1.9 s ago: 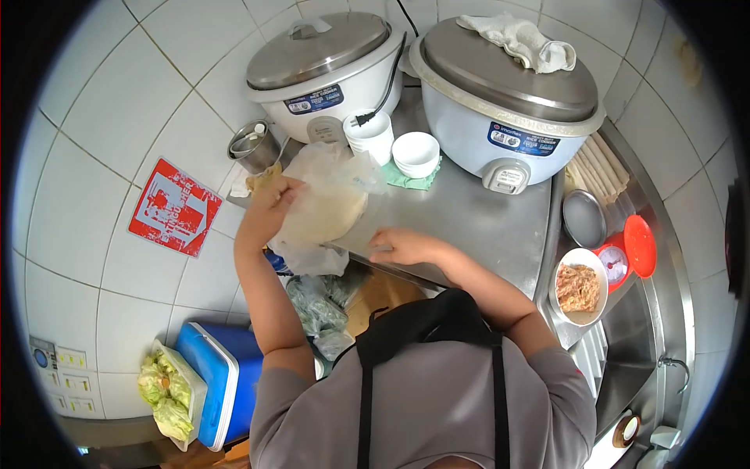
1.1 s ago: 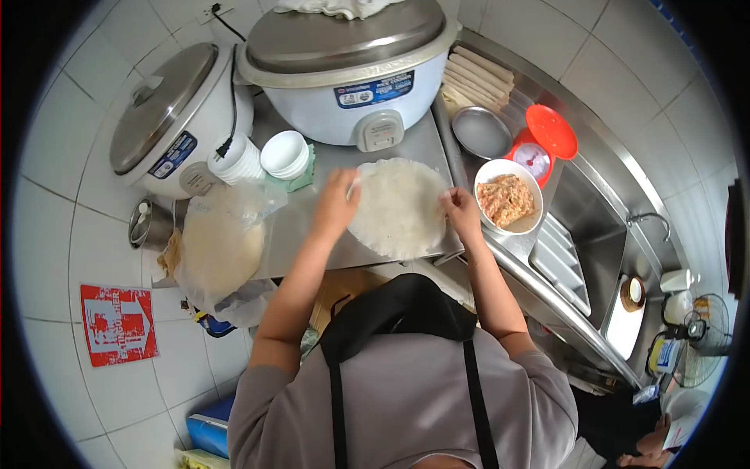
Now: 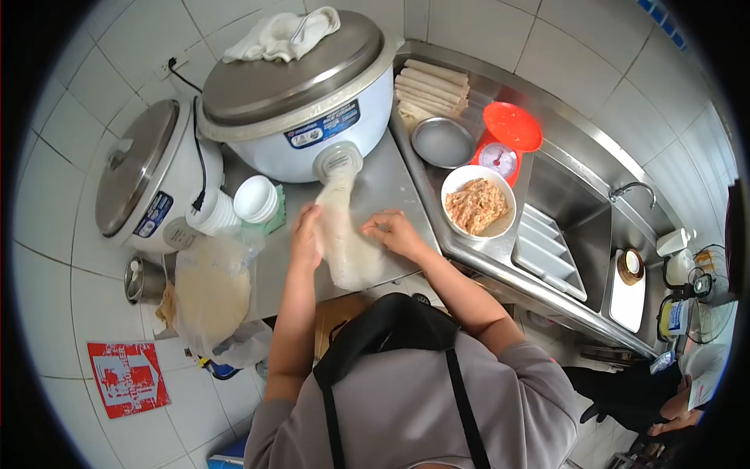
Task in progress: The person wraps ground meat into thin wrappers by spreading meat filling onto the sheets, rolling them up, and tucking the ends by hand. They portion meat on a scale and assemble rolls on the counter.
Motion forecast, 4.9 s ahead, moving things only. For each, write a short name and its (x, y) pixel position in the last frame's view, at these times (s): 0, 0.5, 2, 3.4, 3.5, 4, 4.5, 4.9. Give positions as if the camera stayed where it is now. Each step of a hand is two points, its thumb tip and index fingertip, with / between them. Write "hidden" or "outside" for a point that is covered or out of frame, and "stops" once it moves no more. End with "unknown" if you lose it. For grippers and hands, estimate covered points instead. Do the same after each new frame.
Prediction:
thin round spring roll wrapper: (347, 234) (335, 245) (415, 102) hidden hidden hidden hidden (412, 115)
thin round spring roll wrapper: hidden hidden hidden hidden hidden (213, 294) (232, 330) (312, 238)
left hand: (319, 209)/(322, 205) (290, 200)/(278, 185) (366, 233)/(364, 211) (239, 288)/(234, 287) (243, 290)/(239, 291) (199, 293)/(201, 291) (182, 291)/(188, 295) (265, 222)/(265, 222)
right hand: (366, 236)/(365, 222) (356, 226)/(350, 214) (426, 100)/(426, 97) (424, 117)/(422, 105) (413, 135)/(409, 119) (359, 191)/(346, 168) (280, 256)/(262, 263) (359, 224)/(351, 216)

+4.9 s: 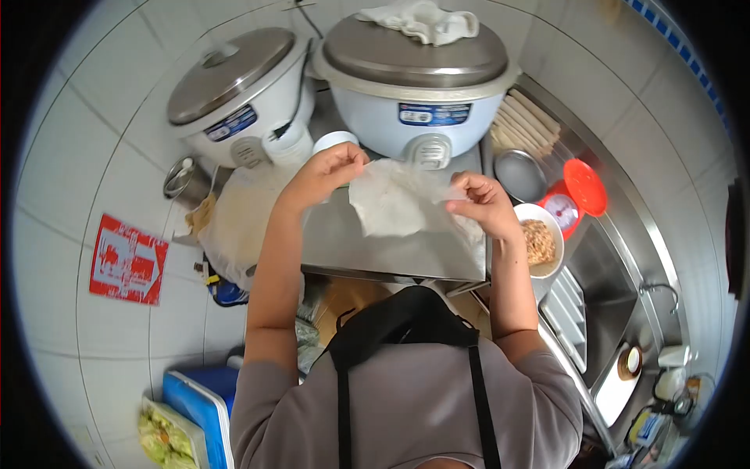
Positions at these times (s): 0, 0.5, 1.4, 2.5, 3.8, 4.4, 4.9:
thin round spring roll wrapper: (404, 202) (425, 225) stops
portion of ground meat filling: hidden hidden hidden hidden (584, 203) (582, 183) (583, 180)
left hand: (361, 169)/(361, 170) (381, 223)/(380, 215) (403, 183)/(402, 175) (408, 195)/(413, 166) (400, 249)/(391, 226) stops
right hand: (447, 208)/(443, 198) (456, 228)/(452, 216) (455, 229)/(456, 214) (490, 212)/(507, 193) (595, 199)/(580, 190) (584, 175)/(588, 179) (586, 176)/(591, 169)

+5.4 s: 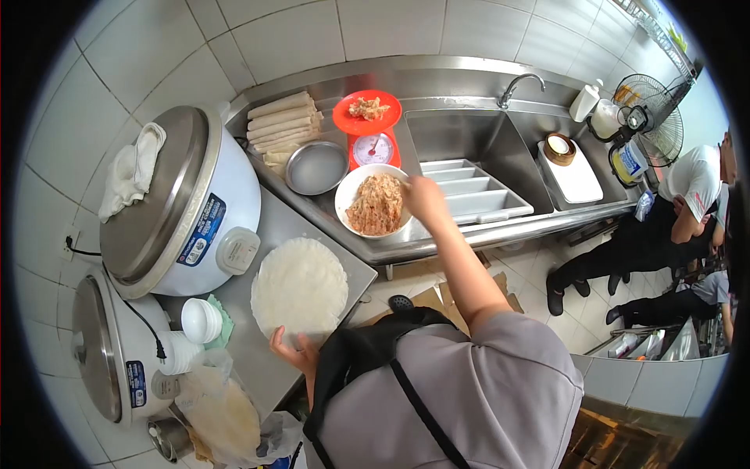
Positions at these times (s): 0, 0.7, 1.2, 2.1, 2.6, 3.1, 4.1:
right hand: (407, 188)/(411, 187) (359, 229)/(364, 222) (369, 220)/(375, 214) (375, 235)/(370, 235) (366, 170)/(357, 171) (363, 93)/(356, 94) (351, 127)/(354, 121)

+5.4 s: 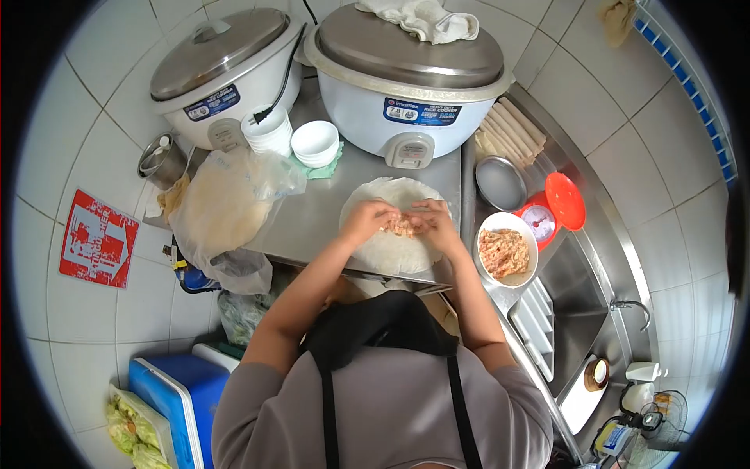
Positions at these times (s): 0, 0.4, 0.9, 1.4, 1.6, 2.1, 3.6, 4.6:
portion of ground meat filling: (401, 225) (392, 222) (380, 223) (376, 222) (379, 224) (399, 224) (401, 226) (388, 224)
left hand: (395, 222)/(397, 210) (388, 233)/(392, 215) (373, 229)/(374, 220) (367, 225)/(369, 216) (370, 227)/(371, 219) (395, 232)/(394, 225) (426, 240)/(425, 223) (374, 234)/(377, 218)
right hand: (411, 224)/(408, 214) (396, 233)/(399, 220) (380, 231)/(381, 220) (369, 227)/(373, 220) (376, 232)/(377, 223) (396, 240)/(399, 222) (434, 222)/(435, 216) (383, 231)/(387, 219)

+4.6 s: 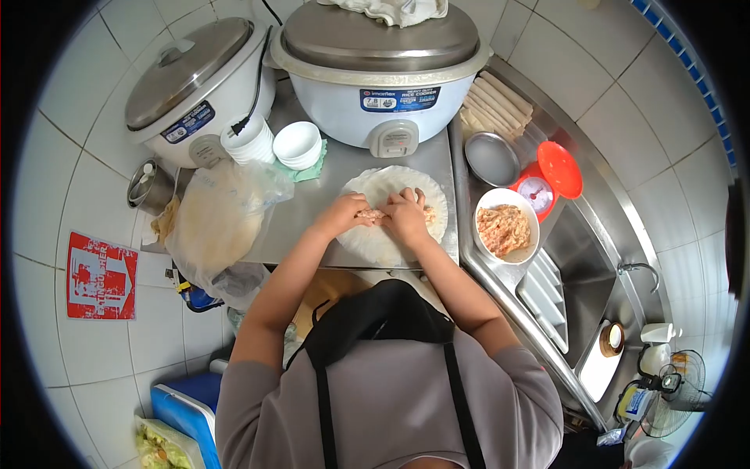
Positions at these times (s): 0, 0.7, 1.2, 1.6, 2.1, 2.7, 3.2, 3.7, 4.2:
thin round spring roll wrapper: (391, 215) (391, 215) (391, 215) (391, 215) (391, 215) (392, 203) (386, 192) (393, 197) (392, 196)
portion of ground meat filling: (382, 217) (388, 216) (384, 216) (393, 216) (405, 216) (402, 213) hidden hidden hidden
left hand: (369, 228)/(370, 212) (352, 223)/(354, 210) (366, 226)/(368, 205) (386, 224)/(387, 205) (399, 245)/(399, 230) (383, 231)/(382, 221) (372, 187)/(360, 181) (371, 168)/(368, 181) (371, 164)/(367, 180)
right hand: (378, 224)/(381, 211) (355, 228)/(360, 212) (399, 226)/(399, 213) (405, 227)/(409, 213) (427, 228)/(431, 203) (433, 221)/(429, 215) (424, 182)/(424, 174) (359, 215)/(363, 205) (339, 228)/(339, 214)

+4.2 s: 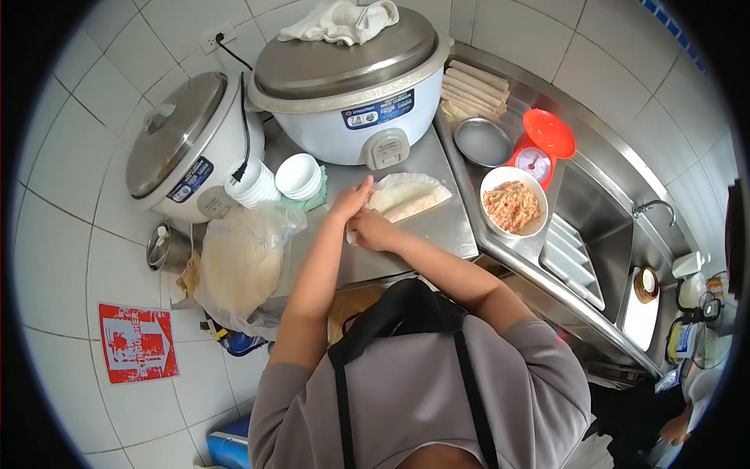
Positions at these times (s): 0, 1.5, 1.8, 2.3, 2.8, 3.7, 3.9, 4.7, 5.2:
left hand: (370, 177)/(371, 193) (392, 239)/(386, 222) (395, 240)/(390, 222) (360, 233)/(355, 227) (394, 226)/(392, 215) (362, 235)/(356, 224) (362, 236)/(355, 223) (362, 238)/(355, 226) (397, 222)/(395, 211)
right hand: (356, 244)/(353, 232) (432, 224)/(431, 215) (411, 232)/(410, 223) (431, 211)/(429, 205) (405, 214)/(403, 210) (481, 148)/(490, 157) (481, 139)/(489, 149) (376, 206)/(389, 192) (411, 195)/(411, 192)

